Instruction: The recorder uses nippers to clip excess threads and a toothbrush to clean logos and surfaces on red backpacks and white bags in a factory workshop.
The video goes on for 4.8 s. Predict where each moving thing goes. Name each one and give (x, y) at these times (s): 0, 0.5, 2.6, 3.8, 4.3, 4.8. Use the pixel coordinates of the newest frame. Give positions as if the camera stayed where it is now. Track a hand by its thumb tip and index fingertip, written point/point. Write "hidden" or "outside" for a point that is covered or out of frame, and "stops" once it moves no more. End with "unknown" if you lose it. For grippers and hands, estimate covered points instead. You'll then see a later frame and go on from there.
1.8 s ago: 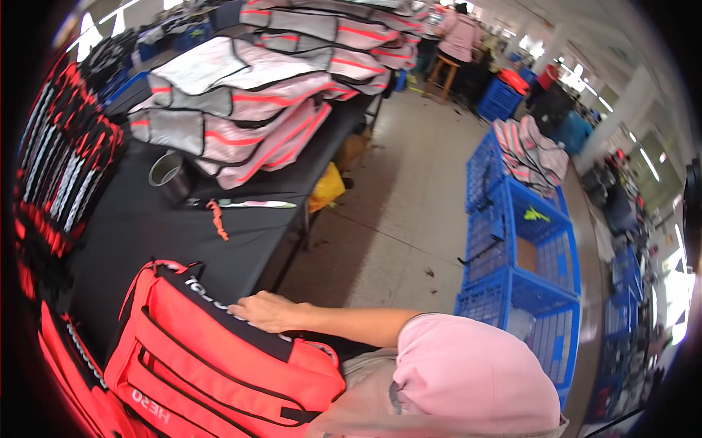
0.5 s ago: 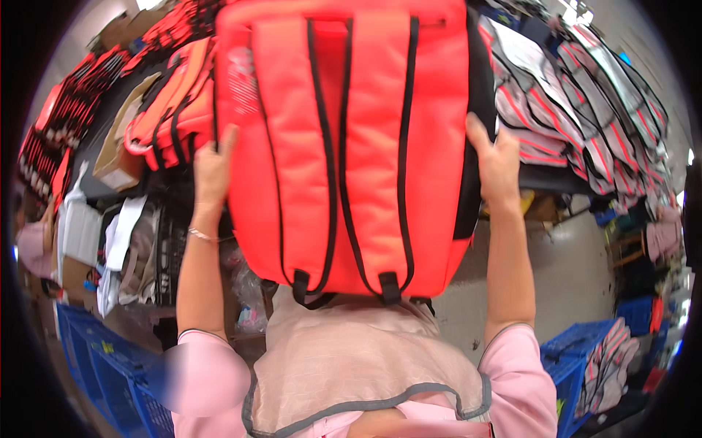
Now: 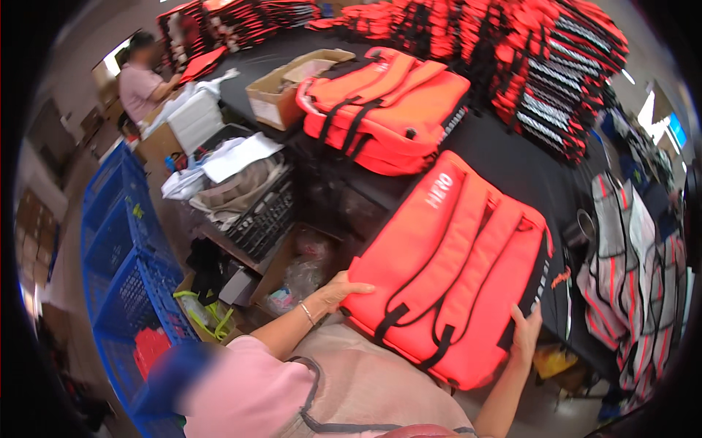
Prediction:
red backpack with black trim: (452, 274) (465, 134) hidden (475, 87) stops
pinkish-white inside-out bag: (627, 252) hidden (627, 246) (675, 247) (503, 201) (459, 224)
left hand: (374, 287)/(378, 273) (394, 117)/(397, 105) unknown
right hand: (515, 307)/(527, 291) (600, 197)/(604, 185) (632, 270)/(637, 274) unknown

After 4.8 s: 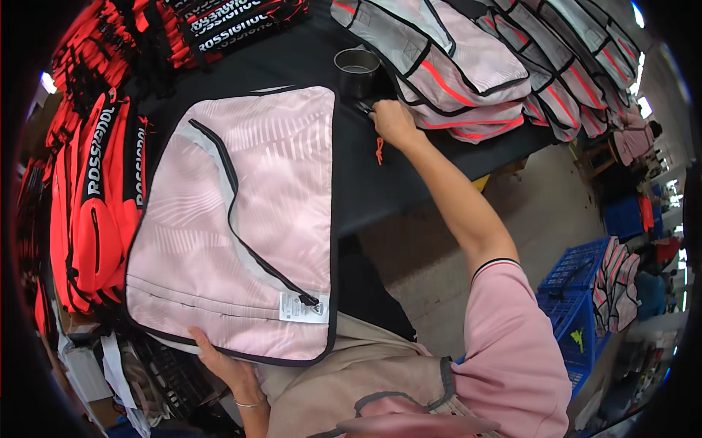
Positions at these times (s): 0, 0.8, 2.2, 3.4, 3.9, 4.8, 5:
pinkish-white inside-out bag: (236, 224) (251, 233) (173, 294) (197, 236) (256, 187) (238, 219) (224, 248)
thread nippers with orange cord: (367, 109) (356, 147) (180, 312) (226, 79) (249, 272) (200, 275) (242, 339)
left hand: (190, 330)/(204, 312) (220, 312)/(234, 290) (259, 312)/(251, 283) (282, 304)/(300, 309) (188, 273)/(176, 259) (168, 329)/(192, 307) (158, 331)/(190, 304)
right hand: (373, 115)/(377, 114) (355, 153)/(351, 138) (195, 305)/(195, 273) (223, 104)/(224, 87) (253, 310)/(246, 280) (209, 277)/(201, 263) (247, 337)/(224, 318)

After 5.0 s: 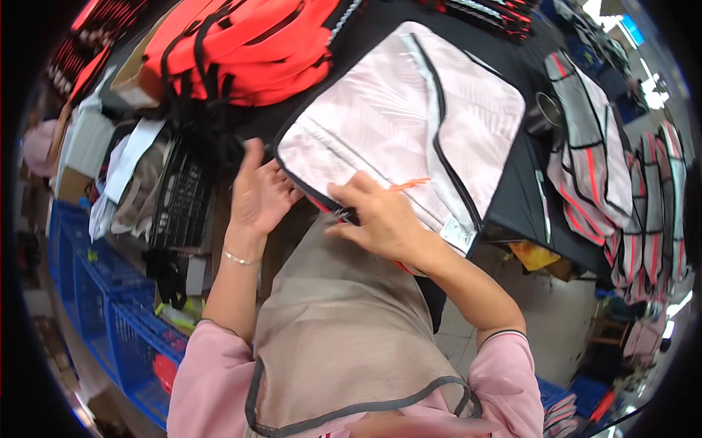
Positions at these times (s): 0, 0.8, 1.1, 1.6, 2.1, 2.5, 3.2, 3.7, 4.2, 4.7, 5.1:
pinkish-white inside-out bag: (404, 134) (404, 151) (401, 152) (401, 153) (402, 155) (407, 164) (403, 163) stops
thread nippers with orange cord: (343, 214) (371, 173) (369, 171) (375, 173) (366, 174) (386, 153) (399, 194) (398, 193) (411, 172) (428, 183) (421, 218)
left hand: (250, 143)/(301, 150) (337, 176)/(345, 163) (337, 176)/(349, 167) (335, 175)/(348, 167) (335, 179)/(341, 167) (352, 212)/(358, 204) (354, 192)/(365, 184) (354, 192)/(370, 187) (359, 201)/(365, 191) (389, 216)/(380, 196) (390, 213)/(384, 195)
right hand: (343, 216)/(339, 184) (374, 184)/(384, 169) (372, 183)/(380, 169) (378, 181)/(384, 170) (369, 185)/(377, 176) (380, 156)/(384, 153) (398, 205)/(409, 194) (397, 203)/(407, 193) (405, 180)/(412, 177) (422, 192)/(427, 189) (418, 230)/(431, 220)

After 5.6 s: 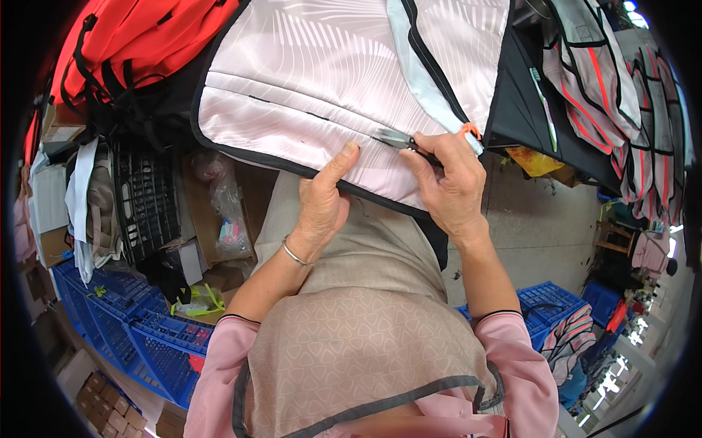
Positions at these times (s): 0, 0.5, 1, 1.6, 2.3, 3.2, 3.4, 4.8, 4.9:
pinkish-white inside-out bag: (351, 79) (340, 83) (334, 90) (337, 92) (338, 90) (349, 70) (357, 69) (362, 56) (365, 55)
thread nippers with orange cord: (408, 142) (399, 110) (434, 154) (417, 157) (479, 119) (469, 106) (471, 108) (499, 62) (499, 62)
green and white toothbrush: (545, 109) (545, 109) (545, 109) (545, 109) (545, 109) (545, 109) (545, 109) (536, 96) (535, 99)
left hand: (353, 147)/(338, 123) (358, 166)/(349, 148) (367, 155)/(373, 149) (368, 153)/(381, 153) (366, 152)/(374, 146) (383, 221)/(385, 187) (286, 123)/(286, 85) (232, 113)/(197, 63) (237, 109)/(203, 58)
right hand: (400, 157)/(413, 143) (390, 115)/(402, 111) (431, 163)/(439, 148) (418, 168)/(430, 154) (449, 127)/(466, 113) (443, 109)/(449, 115) (443, 109)/(448, 115) (531, 101)/(540, 94) (537, 124)/(545, 117)

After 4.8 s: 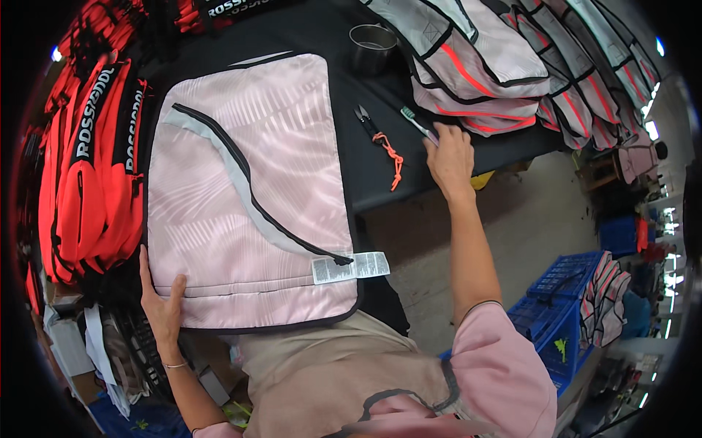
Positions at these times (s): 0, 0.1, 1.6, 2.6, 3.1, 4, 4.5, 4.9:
pinkish-white inside-out bag: (250, 192) (251, 191) (234, 213) (239, 219) (242, 215) (244, 213) (247, 216) (249, 217)
green and white toothbrush: (422, 128) (426, 130) (401, 48) (196, 124) (194, 151) (196, 168) (265, 196) (249, 202)
left hand: (179, 278)/(142, 247) (180, 275)/(144, 243) (204, 300)/(155, 269) (181, 165)/(174, 168) (171, 188)/(156, 184) (179, 191)/(177, 181) (180, 190)/(158, 169) (218, 209)/(224, 210)
right hand: (421, 136)/(427, 122) (439, 153)/(445, 140) (417, 45)/(420, 47) (229, 135)/(226, 136) (227, 154)/(223, 149) (229, 168)/(229, 164) (281, 203)/(284, 201) (284, 215)/(280, 209)

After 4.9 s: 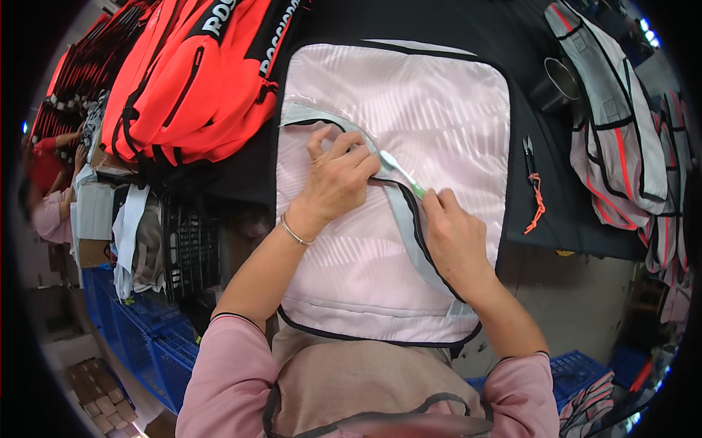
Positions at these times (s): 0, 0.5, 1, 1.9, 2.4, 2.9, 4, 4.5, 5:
pinkish-white inside-out bag: (393, 192) (389, 198) (385, 206) (379, 226) (393, 221) (367, 180) (393, 198) (400, 202) (399, 205)
green and white toothbrush: (408, 181) (427, 239) (426, 247) (491, 288) (515, 277) (528, 145) (520, 179) (538, 213) (519, 174)
left hand: (361, 165)/(368, 171) (358, 176)/(370, 176) (355, 218)/(364, 221) (387, 274)/(399, 272) (365, 262)/(389, 257) (233, 273)/(257, 256) (277, 261)/(265, 238) (495, 171)/(456, 162) (469, 171)/(451, 193)
right hand: (433, 210)/(432, 202) (441, 270)/(442, 260) (451, 282)/(449, 271) (509, 304)/(509, 300) (524, 294)/(526, 285) (528, 165)/(537, 160) (495, 198)/(490, 204) (521, 234)/(509, 223) (517, 201)/(527, 183)

